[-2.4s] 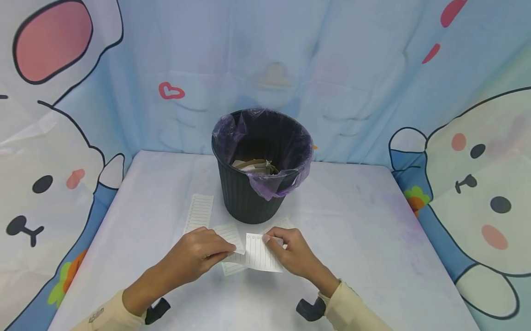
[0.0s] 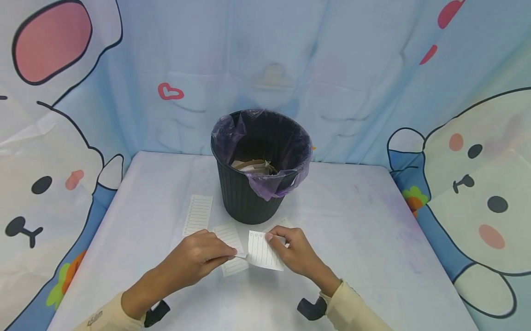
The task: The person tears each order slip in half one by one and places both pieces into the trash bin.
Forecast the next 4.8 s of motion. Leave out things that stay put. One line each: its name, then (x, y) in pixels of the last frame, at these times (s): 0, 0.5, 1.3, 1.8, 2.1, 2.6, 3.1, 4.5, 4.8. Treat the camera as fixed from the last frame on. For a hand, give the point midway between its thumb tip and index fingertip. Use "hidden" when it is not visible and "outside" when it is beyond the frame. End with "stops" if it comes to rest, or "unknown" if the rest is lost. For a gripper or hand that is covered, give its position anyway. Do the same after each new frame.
white lined order slip: (253, 253) (254, 252) (255, 251) (255, 251) (257, 250) (256, 251) (257, 251) (262, 247) (263, 247)

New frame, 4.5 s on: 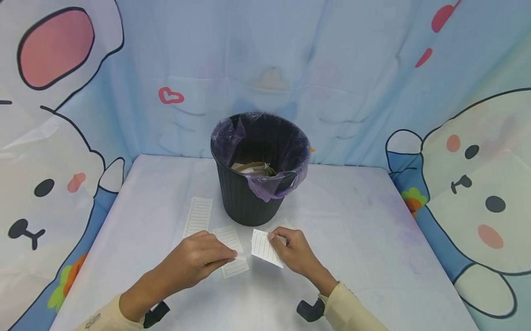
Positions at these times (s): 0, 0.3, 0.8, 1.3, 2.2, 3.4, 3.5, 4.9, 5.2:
white lined order slip: (262, 248) (263, 248) (266, 246) (273, 218) (278, 142) hidden hidden hidden hidden
left hand: (250, 256) (250, 255) (245, 244) (239, 197) (250, 142) (223, 160) (215, 175) (213, 206) (213, 204)
right hand: (283, 236) (284, 235) (287, 233) (295, 207) (302, 136) (339, 149) (348, 159) (358, 210) (346, 211)

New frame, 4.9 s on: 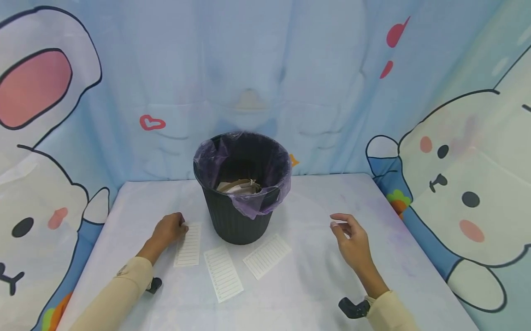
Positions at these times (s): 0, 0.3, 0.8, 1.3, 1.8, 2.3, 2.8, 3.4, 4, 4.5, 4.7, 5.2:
white lined order slip: (188, 245) (189, 247) (195, 248) (217, 257) (216, 254) (219, 269) (221, 282) (223, 284) (228, 280) stops
left hand: (202, 225) (202, 224) (202, 232) (216, 241) (217, 243) (227, 248) (237, 267) (239, 269) (241, 265) stops
right hand: (344, 217) (332, 218) (288, 237) (250, 250) (250, 251) (249, 264) (249, 268) (248, 264) (251, 262) stops

